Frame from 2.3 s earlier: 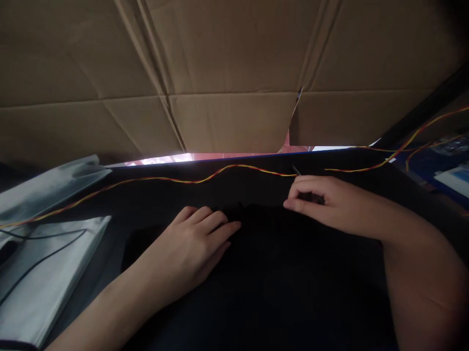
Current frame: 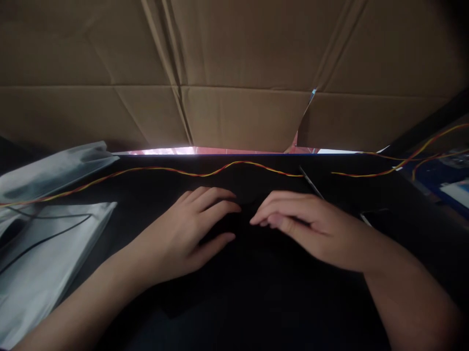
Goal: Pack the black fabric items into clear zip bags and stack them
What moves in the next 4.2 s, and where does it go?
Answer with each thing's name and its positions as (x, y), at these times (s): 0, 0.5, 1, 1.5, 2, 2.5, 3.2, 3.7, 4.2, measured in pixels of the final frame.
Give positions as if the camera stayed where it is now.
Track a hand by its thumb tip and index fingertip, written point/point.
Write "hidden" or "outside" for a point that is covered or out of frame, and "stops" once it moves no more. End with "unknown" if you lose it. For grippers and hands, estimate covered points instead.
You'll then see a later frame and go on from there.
black fabric item: (234, 249) (241, 242) (243, 245) (245, 245) (247, 242) (240, 248) (212, 260) (223, 266) (223, 266)
frosted clear zip bag with barcode label: (48, 258) (48, 258) (48, 258) (48, 258) (48, 258) (48, 258) (48, 258) (48, 258) (50, 270)
left hand: (231, 235)/(242, 217) (232, 238)/(240, 205) (250, 250)/(244, 224) (242, 247)/(255, 219) (231, 232)/(244, 210) (218, 202)/(219, 203) (220, 212)/(229, 209) (159, 191)/(170, 180) (116, 262)/(122, 253)
right hand: (267, 220)/(252, 229) (270, 221)/(285, 219) (268, 226)/(270, 188) (297, 278)/(260, 198) (279, 217)/(276, 203) (276, 214)/(283, 207) (215, 290)/(213, 277) (265, 196)/(260, 208) (253, 214)/(251, 225)

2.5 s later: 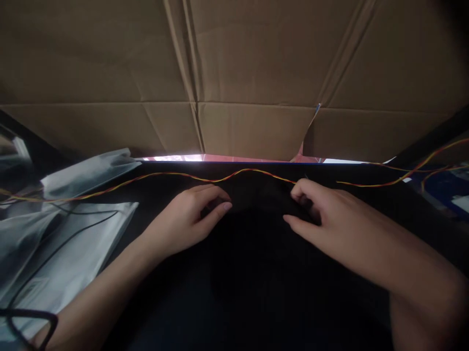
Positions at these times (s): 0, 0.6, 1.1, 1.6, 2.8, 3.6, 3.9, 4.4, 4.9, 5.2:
black fabric item: (249, 244) (224, 254) (236, 257) (236, 257) (236, 257) (264, 231) (258, 235) (251, 240) (242, 257) (249, 247)
frosted clear zip bag with barcode label: (73, 255) (73, 255) (73, 255) (91, 255) (198, 235) (187, 223) (201, 246) (204, 240) (216, 230) (220, 235)
left hand: (229, 204)/(229, 206) (231, 214)/(238, 212) (183, 192)/(191, 184) (139, 254)/(144, 246) (174, 196)/(169, 227) (210, 206)/(202, 226) (222, 208)/(214, 234) (228, 208)/(221, 233) (243, 230)/(234, 249) (234, 258)/(253, 226)
right hand: (281, 217)/(287, 211) (225, 282)/(224, 271) (272, 200)/(267, 211) (261, 216)/(258, 225) (249, 243)/(239, 248) (276, 220)/(264, 199) (259, 217)/(252, 200) (247, 229)/(244, 212) (237, 243)/(229, 240) (245, 249)/(232, 229)

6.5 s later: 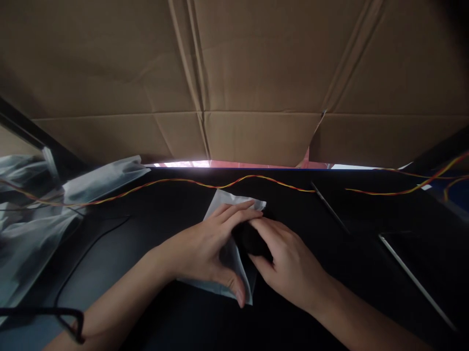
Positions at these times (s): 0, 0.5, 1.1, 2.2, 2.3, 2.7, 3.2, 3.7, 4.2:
black fabric item: (249, 249) (253, 261) (249, 271) (224, 284) (225, 284) (228, 279) (223, 268) (217, 276) (215, 302)
frosted clear zip bag with barcode label: (220, 249) (215, 251) (211, 257) (213, 294) (217, 294) (223, 289) (224, 287) (209, 291) (211, 307)
left hand: (245, 308)/(267, 211) (241, 274)/(249, 235) (243, 291)/(240, 234) (221, 349)/(254, 229) outside/(260, 231) (229, 330)/(255, 219) (245, 292)/(244, 212) (248, 254)/(247, 210) (250, 226)/(240, 242)
right hand: (258, 249)/(239, 231) (253, 283)/(233, 253) (250, 301)/(232, 278) outside/(197, 302) (202, 333)/(195, 281) (246, 316)/(221, 274) (265, 282)/(247, 284) (272, 288)/(259, 295) (243, 236)/(254, 247)

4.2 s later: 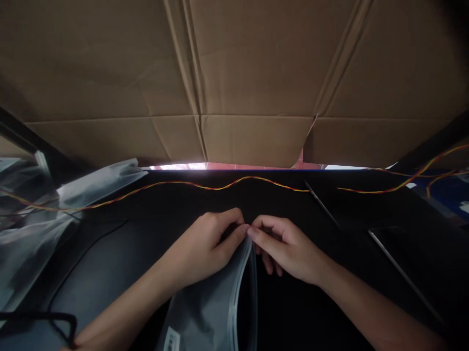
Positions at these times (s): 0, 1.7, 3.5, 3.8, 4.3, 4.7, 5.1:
black fabric item: (216, 297) (74, 304) (194, 291) (238, 269) (226, 229) (236, 222) (240, 227)
frosted clear zip bag with barcode label: (213, 302) (74, 304) (193, 296) (236, 274) (223, 233) (232, 225) (236, 234)
right hand: (241, 234)/(252, 245) (256, 228)/(265, 244) (256, 234)/(253, 205) (261, 226)/(254, 205) (249, 260)/(245, 260) (261, 237)/(254, 238) (265, 231)/(256, 242)

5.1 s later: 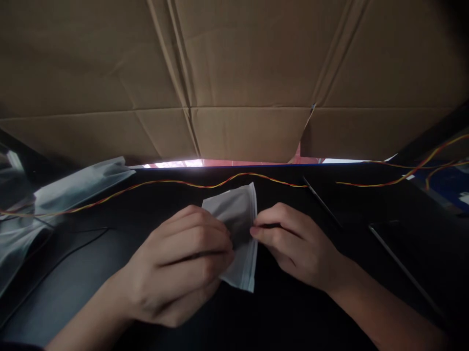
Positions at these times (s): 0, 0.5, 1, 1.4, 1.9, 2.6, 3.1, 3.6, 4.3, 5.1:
black fabric item: (231, 232) (237, 253) (232, 239) (239, 245) (285, 238) (266, 252) (251, 243) (241, 237) (233, 253) (237, 258)
frosted clear zip bag with barcode label: (227, 239) (233, 261) (231, 243) (231, 249) (181, 251) (73, 255) stops
left hand: (213, 260)/(237, 276) (234, 296)/(252, 296) (243, 282)/(252, 285) (251, 310)/(275, 259) unknown
right hand: (259, 234)/(250, 247) (267, 225)/(272, 224) (255, 235)/(252, 225) (250, 249)/(241, 231) (290, 220)/(288, 214) (280, 220)/(271, 213) (283, 211)/(272, 196) (315, 193)/(290, 179) (283, 218)/(296, 232) (277, 290)/(245, 234)

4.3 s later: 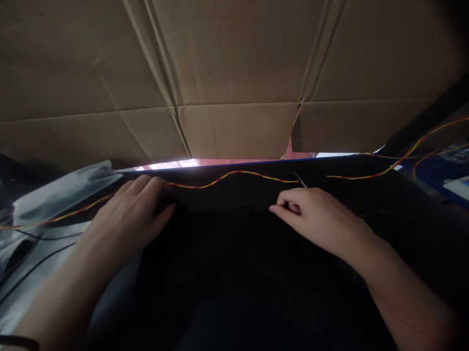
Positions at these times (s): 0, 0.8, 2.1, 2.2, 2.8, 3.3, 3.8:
black fabric item: (224, 253) (229, 259) (232, 262) stops
left hand: (171, 202)/(170, 196) (185, 293)/(213, 247) (209, 245)/(207, 202) (207, 241)/(206, 200) (203, 231)/(201, 196) (183, 206)/(197, 197) (189, 209)/(202, 198)
right hand: (274, 215)/(287, 228) (269, 287)/(236, 233) (256, 222)/(249, 199) (270, 205)/(263, 188) (296, 211)/(294, 214) (267, 203)/(249, 183) (253, 205)/(245, 179)

